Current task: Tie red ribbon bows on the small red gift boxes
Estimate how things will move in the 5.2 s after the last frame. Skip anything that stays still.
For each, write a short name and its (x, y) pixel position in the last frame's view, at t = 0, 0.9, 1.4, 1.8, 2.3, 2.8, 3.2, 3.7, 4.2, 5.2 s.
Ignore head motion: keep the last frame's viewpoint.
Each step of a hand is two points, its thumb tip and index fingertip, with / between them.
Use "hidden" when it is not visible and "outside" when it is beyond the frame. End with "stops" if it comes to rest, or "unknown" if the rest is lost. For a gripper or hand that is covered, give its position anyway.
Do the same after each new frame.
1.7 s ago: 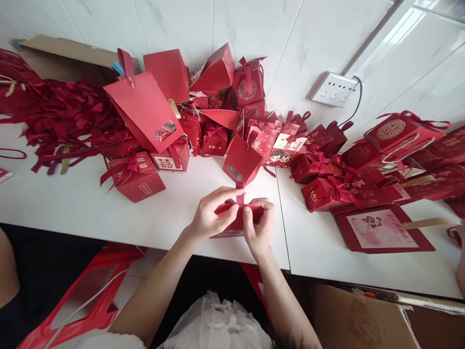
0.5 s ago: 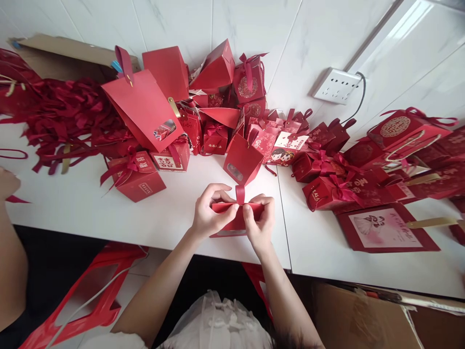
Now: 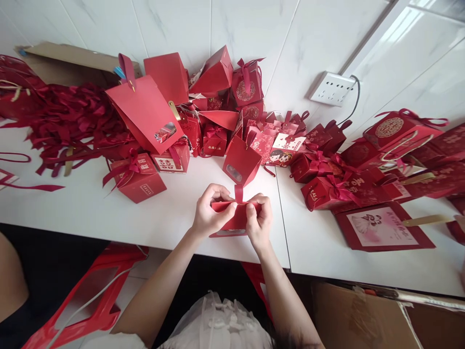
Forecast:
red gift box with window and ribbon loop: (232, 218) (235, 222) (249, 251) (251, 252) (247, 246) (247, 245) (247, 246) (252, 244) (268, 226) (306, 239)
left hand: (236, 203)/(228, 198) (222, 241)/(221, 216) (222, 266)/(230, 241) (226, 266)/(233, 237) (225, 270)/(227, 237) (225, 272)/(228, 236) (228, 271)/(229, 240) (228, 265)/(228, 231) (266, 258)/(260, 199) (257, 265)/(249, 203)
right hand: (249, 203)/(250, 209) (258, 215)/(253, 208) (283, 192)/(276, 201) (296, 188)/(275, 185) (288, 217)/(279, 223) (289, 218)/(279, 223) (288, 217)/(276, 222) (277, 236)/(268, 219) (271, 223)/(262, 217) (320, 252)/(303, 228)

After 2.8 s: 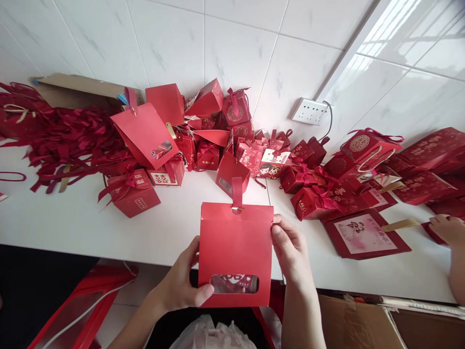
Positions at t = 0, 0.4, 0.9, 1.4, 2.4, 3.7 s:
red gift box with window and ribbon loop: (235, 254) (235, 255) (241, 252) (254, 234) (288, 244) hidden
left hand: (215, 282)/(219, 247) (217, 281)/(220, 250) (218, 275)/(219, 242) (252, 265)/(244, 208) (244, 272)/(235, 212) (278, 279)/(286, 263)
right hand: (272, 225)/(264, 231) (271, 225)/(262, 230) (262, 243)/(255, 227) (259, 232)/(251, 227) (302, 257)/(289, 236) unknown

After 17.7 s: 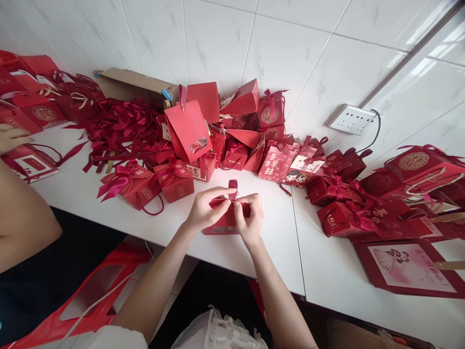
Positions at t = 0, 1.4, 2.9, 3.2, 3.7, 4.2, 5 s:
red gift box with window and ribbon loop: (225, 219) (224, 218) (241, 253) (245, 260) (250, 260) (233, 278) (238, 271)
left hand: (228, 200)/(237, 192) (228, 200)/(225, 191) (229, 262)/(224, 235) (231, 269)/(230, 237) (233, 272)/(233, 239) (242, 219)/(234, 210) (236, 228)/(249, 209)
right hand: (238, 202)/(237, 205) (238, 201)/(235, 205) (279, 228)/(283, 217) (277, 222)/(269, 221) (282, 219)/(280, 213) (250, 233)/(246, 233) (254, 234)/(254, 232)

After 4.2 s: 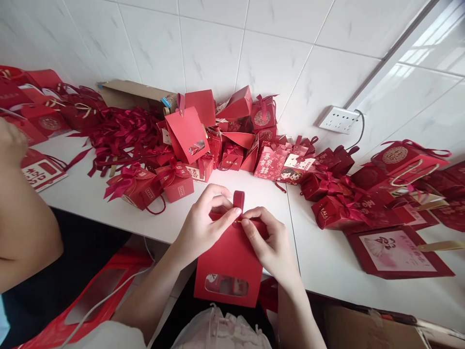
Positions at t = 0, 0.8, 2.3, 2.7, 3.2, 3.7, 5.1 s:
red gift box with window and ribbon loop: (230, 258) (235, 252) (236, 255) (255, 223) (295, 229) (262, 224) (274, 224)
left hand: (237, 208)/(231, 201) (233, 216)/(244, 200) (229, 210)/(239, 195) (228, 208)/(221, 173) (266, 270)/(255, 206) (241, 227)/(236, 197) (233, 213)/(252, 220)
right hand: (245, 220)/(241, 221) (248, 220)/(248, 218) (254, 217)/(253, 201) (289, 208)/(283, 205) (318, 220)/(303, 205) (293, 209)/(275, 199) (321, 207)/(301, 204)

